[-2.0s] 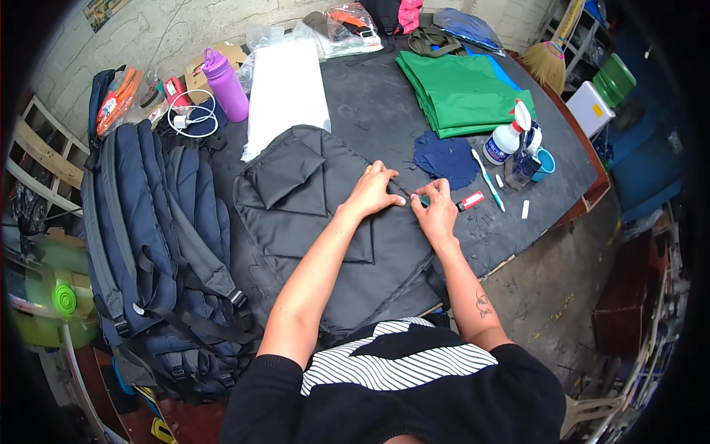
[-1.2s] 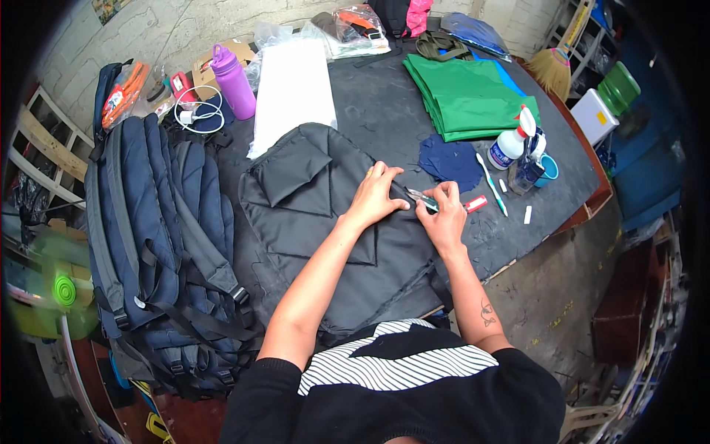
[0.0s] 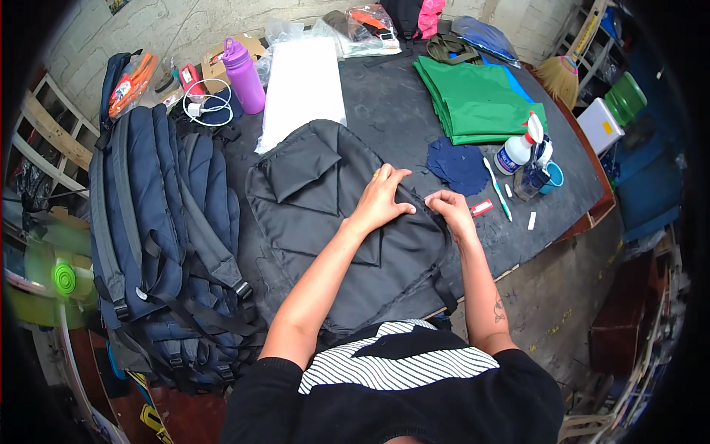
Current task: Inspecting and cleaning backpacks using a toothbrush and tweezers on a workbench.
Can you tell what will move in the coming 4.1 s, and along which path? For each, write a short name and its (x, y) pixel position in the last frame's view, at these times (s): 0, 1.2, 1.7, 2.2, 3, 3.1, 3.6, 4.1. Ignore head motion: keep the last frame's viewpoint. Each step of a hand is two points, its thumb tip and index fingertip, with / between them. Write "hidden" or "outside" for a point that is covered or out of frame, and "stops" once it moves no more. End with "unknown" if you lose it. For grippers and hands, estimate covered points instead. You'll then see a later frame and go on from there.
navy backpack panel with gray straps and black lining: (342, 222) (340, 224) (342, 226) (351, 232) (373, 176) (369, 175) (364, 176) (377, 156)
green-handled thread snips: hidden hidden hidden (445, 201) (453, 171) (435, 184) (438, 191) (364, 236)
left hand: (411, 211)/(408, 172) (411, 215)/(409, 176) (411, 220)/(410, 180) (371, 194)/(366, 163) (350, 209)/(337, 185) (387, 245)/(374, 218) (304, 241)/(293, 225) (300, 239)/(301, 233)
right hand: (428, 202)/(426, 202) (425, 205)/(422, 207) (423, 207)/(419, 209) (446, 197)/(441, 199) (436, 179)/(456, 164) (422, 193)/(439, 177) (424, 190)/(441, 180) (363, 238)/(354, 221)

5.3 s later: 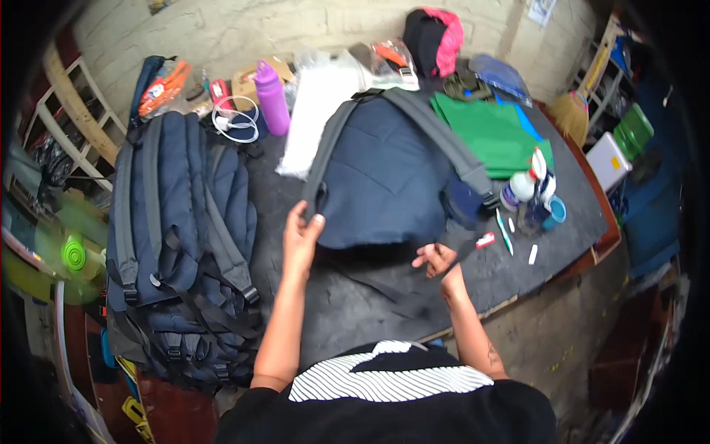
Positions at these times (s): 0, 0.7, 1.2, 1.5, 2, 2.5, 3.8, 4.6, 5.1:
navy backpack panel with gray straps and black lining: (386, 172) (375, 204) (380, 206) (374, 206) (376, 208) (384, 201) (371, 196) stops
green-handled thread snips: hidden hidden hidden hidden hidden (446, 242) (502, 247) stops
red lighter: (485, 240) (485, 240) (485, 240) (485, 240) (485, 240) (485, 240) hidden (426, 234) (423, 233)
left hand: (322, 218)/(306, 202) (262, 205)/(263, 182) (232, 188)/(232, 177) (238, 190)/(237, 181) (227, 190)/(226, 181) (383, 200)/(383, 190) (413, 205)/(412, 211) (408, 207)/(408, 214) (408, 204)/(409, 216)
right hand: (424, 248)/(421, 252) (463, 231)/(476, 223) (516, 188)/(512, 193) (458, 236)/(472, 224) (500, 194)/(505, 181) (431, 251)/(435, 231) (421, 222)/(426, 222) (419, 230)/(431, 228) (415, 229)/(428, 228)

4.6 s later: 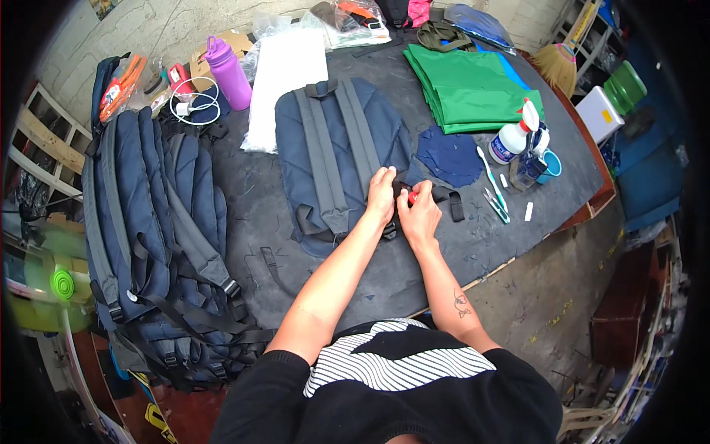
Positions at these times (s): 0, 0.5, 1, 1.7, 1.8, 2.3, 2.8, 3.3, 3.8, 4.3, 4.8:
red lighter: (412, 196) (408, 196) (409, 199) (409, 197) (411, 198) (365, 209) (315, 222) (313, 220) (314, 219) (406, 213) (469, 213)
left hand: (391, 168)/(390, 175) (390, 164)/(391, 177) (389, 163)/(391, 177) (391, 164)/(390, 178) (393, 165)/(391, 179) (353, 156)/(350, 152) (297, 208)/(301, 198) (296, 208)/(300, 198) (296, 208)/(299, 198) (290, 206)/(290, 201) (323, 237)/(313, 201)
right hand: (404, 192)/(418, 189) (400, 191)/(414, 189) (399, 191)/(415, 190) (402, 191)/(415, 189) (404, 192)/(417, 189) (425, 180)/(430, 184) (312, 221)/(322, 205) (313, 215)/(322, 201) (313, 217)/(322, 204) (394, 209)/(408, 198) (462, 217)/(475, 207)

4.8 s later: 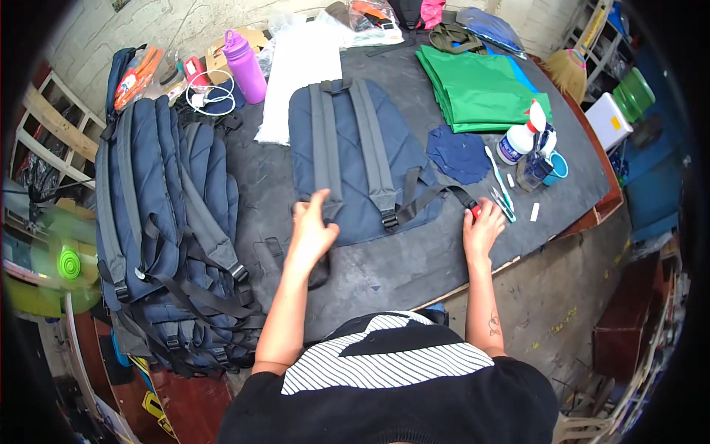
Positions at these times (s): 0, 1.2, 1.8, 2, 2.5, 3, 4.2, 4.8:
navy backpack panel with gray straps and black lining: (357, 162) (352, 164) (347, 148) (344, 150) (351, 150) stops
green-handled thread snips: (503, 204) (503, 204) (503, 204) (503, 204) (503, 204) (497, 194) (425, 175) (417, 184)
left hand: (331, 228)/(322, 193) (302, 192)/(293, 171) (335, 250)/(338, 217) (305, 239)/(305, 224) (347, 181)/(353, 177) (354, 185)/(355, 182) (337, 165)/(346, 172) (387, 177)/(385, 177)
right hand: (468, 214)/(480, 204) (440, 162)/(431, 159) (355, 210)/(354, 187) (378, 214)/(376, 206) (477, 208)/(478, 203) (501, 203)/(503, 196) (415, 170)/(420, 167) (413, 184)/(419, 180)

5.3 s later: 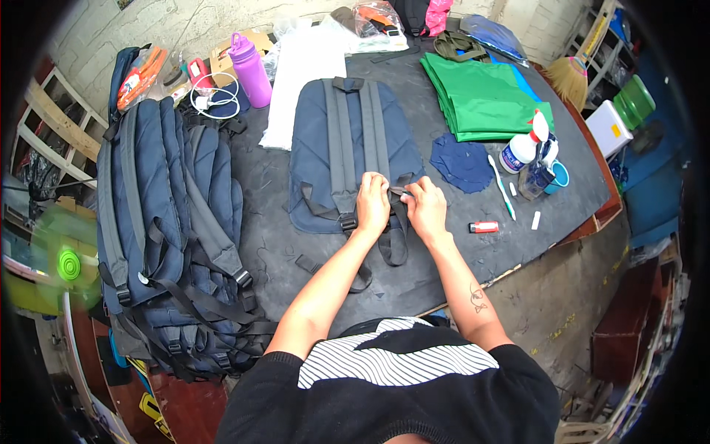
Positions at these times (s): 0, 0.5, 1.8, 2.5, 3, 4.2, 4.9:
green-handled thread snips: (402, 193) (425, 181) (357, 213) (347, 190) (395, 187) (418, 209) (411, 208)
left hand: (383, 184)/(383, 185) (356, 173)/(358, 177) (340, 212)/(339, 207) (482, 278)/(522, 249) (344, 200)/(349, 192) (394, 206)/(395, 200) (387, 201)/(389, 199)
right hand: (405, 197)/(410, 191) (424, 186)/(429, 179) (365, 214)/(365, 206) (343, 211)/(363, 188) (383, 194)/(384, 188) (421, 217)/(425, 207) (416, 214)/(417, 205)

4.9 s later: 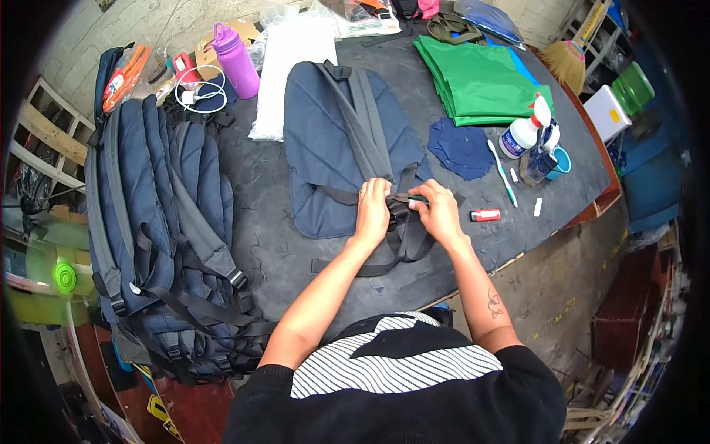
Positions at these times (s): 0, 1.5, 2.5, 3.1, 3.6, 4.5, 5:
navy backpack panel with gray straps and black lining: (353, 150) (353, 147) (351, 139) stops
green-handled thread snips: (409, 198) (432, 172) (476, 174) stops
red lighter: (485, 214) (485, 214) (358, 189) (355, 186) (356, 186) (351, 174) (349, 183)
left hand: (384, 190)/(385, 188) (335, 167)/(363, 168) (324, 170)/(346, 156) unknown
right hand: (414, 203)/(415, 194) (427, 174)/(433, 162) (347, 187)/(359, 182) (344, 184)/(356, 179) (344, 183)/(355, 178) (338, 171)/(349, 167) (337, 181)/(348, 174)

